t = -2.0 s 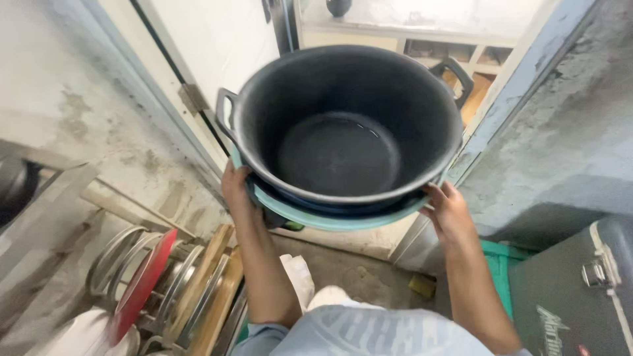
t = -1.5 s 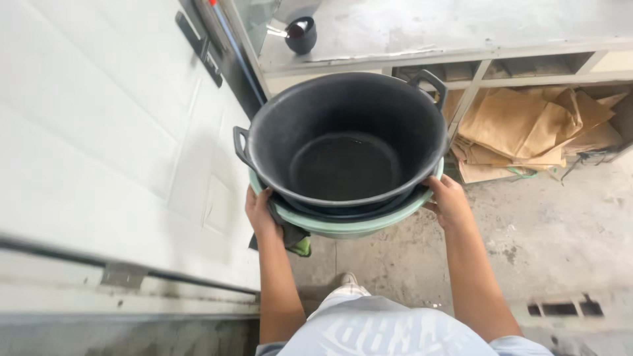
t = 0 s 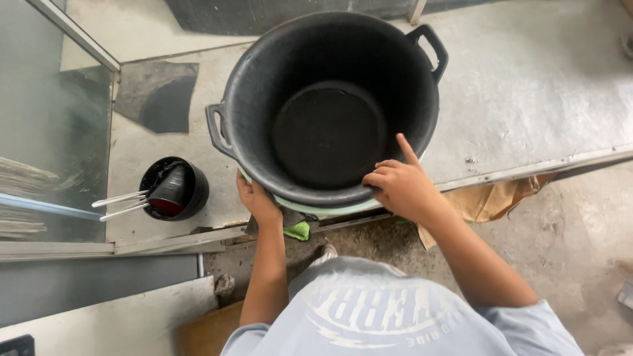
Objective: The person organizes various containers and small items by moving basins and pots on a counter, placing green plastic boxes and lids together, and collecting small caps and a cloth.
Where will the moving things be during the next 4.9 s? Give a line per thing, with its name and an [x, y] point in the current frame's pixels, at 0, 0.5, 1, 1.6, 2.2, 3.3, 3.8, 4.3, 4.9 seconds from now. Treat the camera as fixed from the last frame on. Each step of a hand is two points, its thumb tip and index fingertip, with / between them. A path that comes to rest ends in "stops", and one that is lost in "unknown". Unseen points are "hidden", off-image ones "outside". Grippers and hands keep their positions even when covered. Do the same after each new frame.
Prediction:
black two-handled tub: [331, 109] [385, 57] outside outside [565, 40] [565, 40] [565, 40] [565, 40] outside
black two-handled tub: [334, 190] [316, 136] stops
blue plastic basin: hidden [313, 135] [313, 135] [313, 135] [313, 135] [337, 104] [519, 67] [502, 106] [537, 70]
mint green basin: [331, 210] [340, 124] [340, 124] [340, 124] [340, 124] [324, 129] [316, 110] stops
green and grey cloth: [297, 230] [295, 228] [396, 227] [530, 207] [429, 227] [345, 222] [415, 223] [475, 190] [503, 162]
left hand: [255, 173]/[245, 160] [251, 171]/[228, 167] [375, 192]/[365, 184] [504, 180]/[499, 173] [409, 194]/[398, 194] [326, 193]/[312, 186] [429, 195]/[423, 198] [473, 158]/[449, 148] [503, 126]/[481, 128]
right hand: [373, 196]/[365, 176] [495, 58]/[499, 65] outside [577, 83]/[583, 79] [487, 79]/[491, 66] [404, 136]/[399, 127] [508, 124]/[509, 115] [614, 61]/[614, 57] outside

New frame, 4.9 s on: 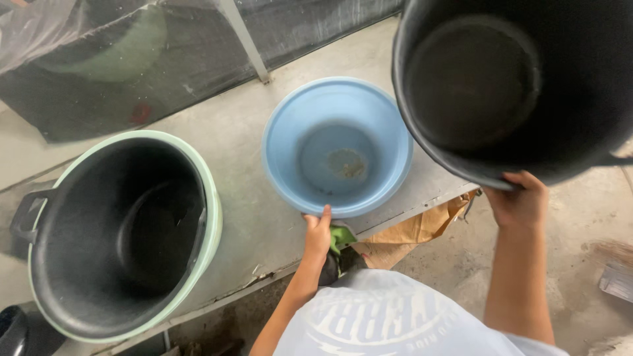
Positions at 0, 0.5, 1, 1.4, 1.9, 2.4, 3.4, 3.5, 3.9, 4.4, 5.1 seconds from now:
black two-handled tub: [514, 84] [607, 225] [513, 181] [339, 122] [273, 106] stops
black two-handled tub: [121, 237] [121, 237] [121, 237] [121, 237] [121, 237] [110, 238] [133, 137] [118, 137] [140, 204] [161, 161] [192, 189]
blue plastic basin: [338, 147] [416, 45] [445, 26] [445, 26] hidden hidden hidden hidden hidden hidden hidden
mint green basin: [127, 237] [127, 237] [127, 237] [127, 237] [127, 237] [119, 233] [93, 216] [64, 206] [19, 224] outside [10, 230]
green and grey cloth: [339, 242] [428, 172] [348, 214] [269, 285] [218, 316] [162, 343] [165, 328] [158, 318] [139, 315] [130, 316] [90, 334]
left hand: [326, 207]/[320, 203] [412, 92]/[395, 92] [326, 181]/[345, 176] [251, 253]/[266, 245] [148, 347]/[159, 330] [116, 335]/[126, 322] [99, 295]/[119, 298] [81, 287]/[102, 284] [37, 282]/[62, 271] [10, 299]/[40, 279] [88, 286]/[95, 279]
right hand: [512, 174]/[502, 161] [582, 337]/[584, 327] [531, 288]/[527, 281] [391, 178]/[390, 179] [339, 156]/[331, 160] outside/[104, 330] [97, 179]/[126, 169] [92, 198]/[111, 179] [127, 260]/[121, 248] [196, 224]/[184, 221] [102, 206]/[98, 199]

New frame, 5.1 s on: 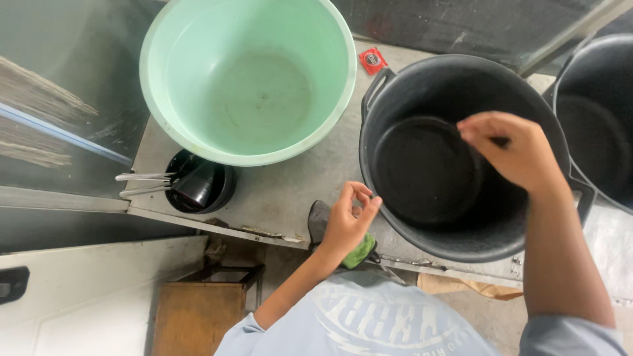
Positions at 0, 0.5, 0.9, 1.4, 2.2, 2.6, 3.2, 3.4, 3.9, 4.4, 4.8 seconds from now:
black two-handled tub: [463, 158] [463, 158] [450, 152] [454, 141] [432, 108] stops
green and grey cloth: [348, 245] [332, 210] [334, 210] [358, 232] [315, 267] [270, 251] [91, 300] [118, 285] [226, 277] [356, 332] outside
small red packet: [372, 61] [372, 61] [376, 65] [520, 134] [493, 206] [283, 235] [176, 246] [186, 198] [255, 135] [428, 355] outside
black bowl with cup and utensils: [199, 183] [199, 183] [199, 183] [199, 183] [199, 183] [193, 185] [134, 211] [175, 140] [234, 109] [314, 132] hidden
left hand: [376, 201]/[368, 193] [395, 197]/[391, 186] [412, 225]/[405, 200] [411, 194]/[399, 189] [233, 254]/[234, 243] [174, 205]/[175, 206] [120, 253]/[119, 230] [128, 226]/[126, 194] [225, 235]/[234, 225] [367, 303]/[366, 310] outside
right hand: [465, 141]/[461, 130] [383, 69]/[363, 43] [377, 70]/[371, 62] [488, 151]/[500, 140] [488, 172]/[498, 185] [280, 203]/[277, 201] [186, 218]/[188, 194] [226, 149]/[229, 166] [257, 109]/[292, 93] [412, 318]/[407, 302] outside

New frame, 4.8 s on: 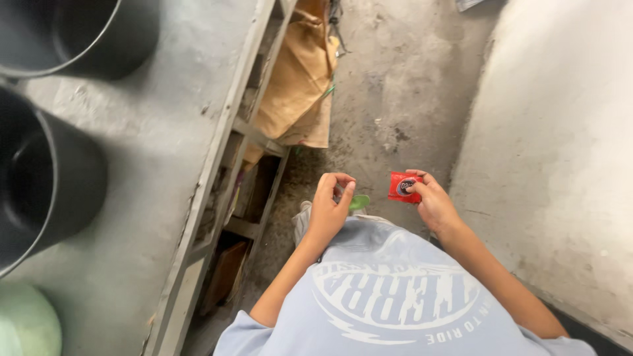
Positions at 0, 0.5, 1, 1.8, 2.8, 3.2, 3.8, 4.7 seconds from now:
green and grey cloth: [358, 203] [433, 86] outside outside outside outside outside outside
small red packet: [405, 187] [469, 79] outside [449, 6] stops
left hand: [352, 184]/[350, 182] [437, 86]/[442, 64] outside outside outside outside outside outside
right hand: [410, 188]/[408, 174] [476, 77]/[479, 69] outside outside outside outside outside outside

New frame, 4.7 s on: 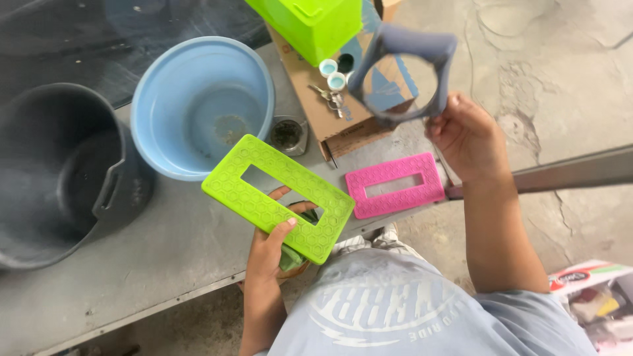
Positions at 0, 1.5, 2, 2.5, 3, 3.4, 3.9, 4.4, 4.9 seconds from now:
green and grey cloth: [292, 255] outside outside outside [330, 312] [307, 259] [301, 268] [356, 336] outside
green slotted lid: [278, 198] outside outside [474, 343] [354, 247] [344, 202] [336, 211] [367, 273] outside
dark blue plastic holder: [404, 74] outside hidden hidden hidden hidden hidden hidden hidden
small brown cardboard sleeve: [390, 8] [390, 8] [390, 8] [390, 8] [390, 8] outside outside [484, 211] outside
left hand: [294, 222]/[291, 188] outside outside outside/[465, 331] [336, 273]/[348, 241] [320, 223]/[334, 190] [319, 236]/[339, 201] [363, 300]/[367, 261] outside
right hand: [464, 97]/[451, 103] outside outside [479, 340]/[476, 331] [422, 93]/[418, 85] [387, 5]/[381, 5] outside [575, 253]/[578, 251] outside

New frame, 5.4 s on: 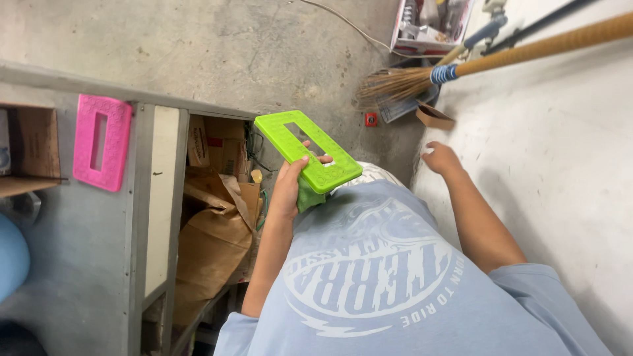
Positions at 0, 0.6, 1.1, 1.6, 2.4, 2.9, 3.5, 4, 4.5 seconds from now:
green and grey cloth: [309, 198] [287, 203] [173, 221] outside outside outside [0, 272] [9, 271] [5, 262]
green slotted lid: [308, 149] [278, 151] [102, 220] outside outside outside hidden hidden outside
small brown cardboard sleeve: [434, 117] [386, 142] hidden hidden hidden hidden hidden hidden hidden
pink slotted lid: [101, 142] [101, 142] [101, 142] [101, 142] [101, 142] [101, 142] [101, 142] [61, 158] outside
left hand: [304, 158]/[309, 142] [281, 164]/[286, 145] [153, 218]/[144, 198] outside outside outside outside outside outside
right hand: [423, 153]/[431, 142] [397, 163]/[401, 157] [191, 221]/[150, 181] outside outside outside outside [76, 177]/[44, 176] outside

